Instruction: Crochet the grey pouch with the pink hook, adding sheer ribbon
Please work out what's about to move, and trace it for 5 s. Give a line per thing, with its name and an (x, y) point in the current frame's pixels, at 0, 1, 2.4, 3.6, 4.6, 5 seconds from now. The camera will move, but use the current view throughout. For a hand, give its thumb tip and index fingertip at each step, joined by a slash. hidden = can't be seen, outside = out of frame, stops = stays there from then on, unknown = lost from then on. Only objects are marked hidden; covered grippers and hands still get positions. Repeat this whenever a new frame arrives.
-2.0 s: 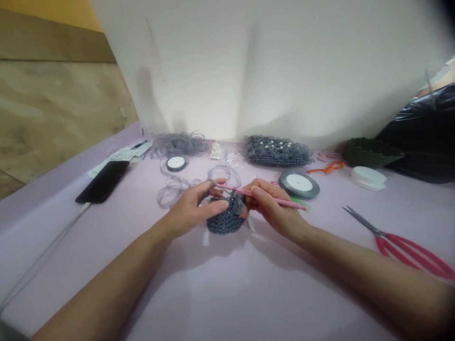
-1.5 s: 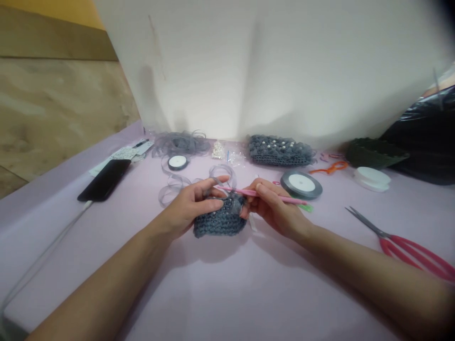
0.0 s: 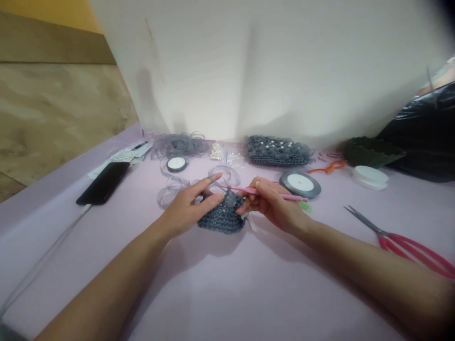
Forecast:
grey crocheted pouch: (223, 214) (223, 216) (216, 219) (231, 227) (228, 232) (220, 226)
pink crochet hook: (266, 193) (266, 197) (261, 218) (265, 209) (257, 221) (262, 220)
left hand: (222, 195)/(222, 176) (223, 202)/(222, 179) (223, 205)/(225, 187) (220, 192)/(227, 185) (239, 211)/(235, 188) (228, 205)/(227, 185)
right hand: (253, 182)/(249, 197) (250, 188)/(242, 198) (247, 215)/(244, 218) (249, 198)/(253, 215) (246, 219)/(249, 221) (247, 216)/(250, 218)

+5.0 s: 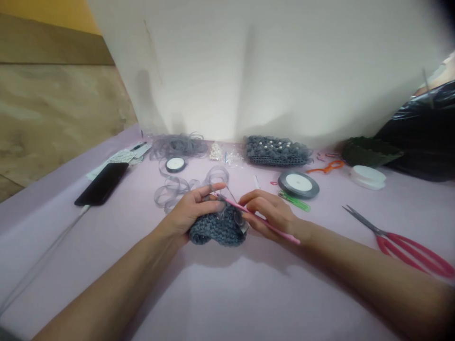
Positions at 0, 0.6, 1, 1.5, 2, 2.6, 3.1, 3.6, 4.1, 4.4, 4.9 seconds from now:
grey crocheted pouch: (218, 226) (208, 227) (200, 231) (221, 235) (224, 220) (227, 229) (226, 229) (225, 233) (226, 224) stops
pink crochet hook: (260, 220) (258, 220) (260, 215) (252, 206) (261, 206) (260, 212) (259, 211) (255, 212) (258, 212) stops
left hand: (226, 205)/(226, 185) (217, 207)/(223, 188) (208, 211)/(224, 197) (228, 214)/(232, 196) (221, 191)/(228, 196) (205, 177)/(214, 183) (226, 201)/(231, 187) (243, 220)/(231, 189) (237, 211)/(218, 177) (240, 213)/(222, 179) (239, 218)/(226, 183)
right hand: (246, 216)/(248, 218) (244, 219)/(245, 223) (247, 214)/(246, 221) (240, 198)/(240, 212) (243, 195)/(248, 212) (245, 202)/(247, 216) (243, 202)/(245, 214) (240, 204)/(243, 215) (245, 200)/(246, 214) (246, 201)/(246, 213) (245, 206)/(243, 215)

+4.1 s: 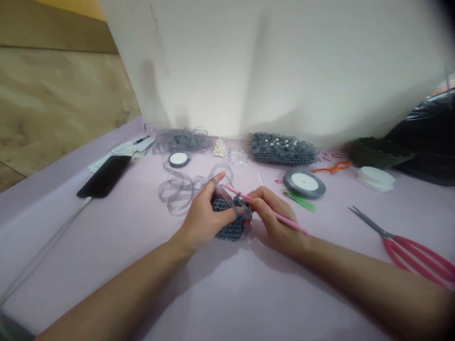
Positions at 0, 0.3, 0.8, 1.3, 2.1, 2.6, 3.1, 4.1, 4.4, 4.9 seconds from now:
grey crocheted pouch: (230, 221) (232, 222) (230, 224) (222, 231) (225, 223) (223, 212) (226, 216) (228, 224) (225, 221) (224, 223)
pink crochet hook: (264, 209) (267, 209) (265, 212) (270, 216) (264, 240) (251, 230) (257, 234) (262, 222) stops
left hand: (243, 208)/(223, 173) (246, 210)/(228, 175) (245, 215)/(231, 179) (237, 220)/(229, 187) (232, 212)/(228, 200) (230, 209)/(226, 178) (230, 222)/(235, 182) (237, 214)/(235, 185) (232, 211)/(233, 185) (232, 217)/(233, 187)
right hand: (251, 197)/(251, 211) (253, 198)/(252, 210) (251, 203)/(248, 212) (255, 208)/(243, 220) (251, 226)/(250, 235) (238, 223)/(242, 226) (241, 226)/(245, 230) (250, 218)/(252, 221) (251, 217)/(252, 220) (250, 218)/(251, 223)

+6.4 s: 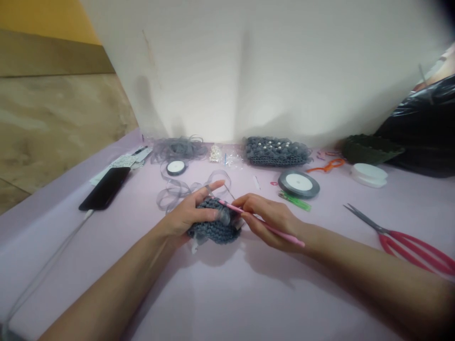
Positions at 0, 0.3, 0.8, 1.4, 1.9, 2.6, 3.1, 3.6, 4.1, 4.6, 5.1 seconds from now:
grey crocheted pouch: (215, 223) (212, 223) (212, 228) (223, 236) (226, 229) (233, 226) (226, 219) (229, 221) (227, 221) (226, 230) (224, 230)
pink crochet hook: (261, 223) (263, 225) (260, 237) (258, 210) (250, 213) (259, 210) (257, 204) (255, 209) (253, 223) (267, 220) (267, 221)
left hand: (224, 213)/(221, 183) (220, 214)/(222, 185) (219, 219)/(225, 190) (224, 226)/(236, 197) (232, 227)/(229, 193) (243, 219)/(245, 208) (240, 217)/(228, 182) (239, 214)/(225, 188) (239, 214)/(232, 195) (232, 219)/(238, 211) (229, 220)/(237, 214)
right hand: (245, 217)/(236, 217) (246, 216)/(231, 215) (246, 228)/(242, 238) (244, 202)/(244, 217) (236, 205)/(243, 222) (245, 197)/(245, 212) (243, 193)/(243, 211) (243, 199)/(242, 211) (240, 213)/(239, 218) (250, 215)/(250, 218) (249, 218)/(247, 217)

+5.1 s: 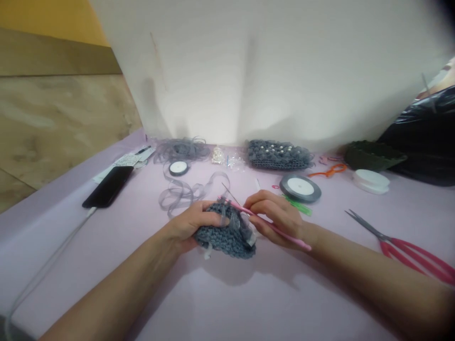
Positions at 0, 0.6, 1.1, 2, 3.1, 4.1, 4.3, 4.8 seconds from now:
grey crocheted pouch: (225, 231) (225, 231) (213, 232) (210, 241) (231, 253) (234, 235) stops
pink crochet hook: (269, 224) (267, 224) (267, 226) (265, 212) (253, 215) (257, 222) (258, 222) (261, 219)
left hand: (232, 222)/(239, 216) (228, 219)/(236, 215) (214, 220)/(227, 213) (208, 234)/(223, 226) (222, 242)/(234, 234) (229, 230)/(229, 228) stops
right hand: (251, 220)/(249, 220) (250, 219)/(249, 219) (252, 223)/(250, 223) (249, 208)/(252, 220) (243, 207)/(240, 224) (240, 217)/(239, 220) (242, 217)/(240, 221) (247, 216)/(245, 220)

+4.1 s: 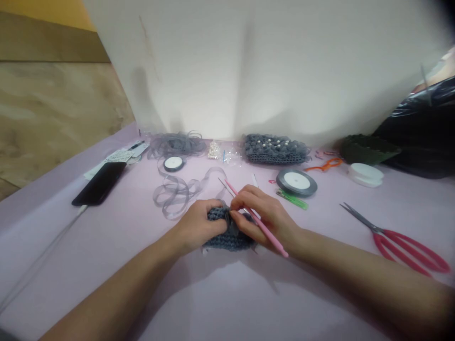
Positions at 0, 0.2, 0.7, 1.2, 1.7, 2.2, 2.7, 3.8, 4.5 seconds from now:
grey crocheted pouch: (230, 230) (230, 230) (229, 231) (230, 232) (227, 230) (226, 221) stops
pink crochet hook: (253, 217) (254, 217) (257, 214) (257, 215) (264, 203) (282, 207) (282, 210) (283, 212) (284, 213)
left hand: (226, 225)/(225, 223) (225, 226)/(225, 224) (222, 225)/(223, 224) (223, 226)/(224, 225) (216, 224)/(218, 224) (221, 216)/(221, 216) stops
right hand: (236, 213)/(235, 216) (239, 212)/(236, 216) (243, 212)/(241, 216) (241, 215)/(240, 219) (240, 207)/(244, 213) (256, 200)/(259, 221) (255, 203)/(258, 225) (256, 205)/(260, 227) (255, 208)/(260, 229)

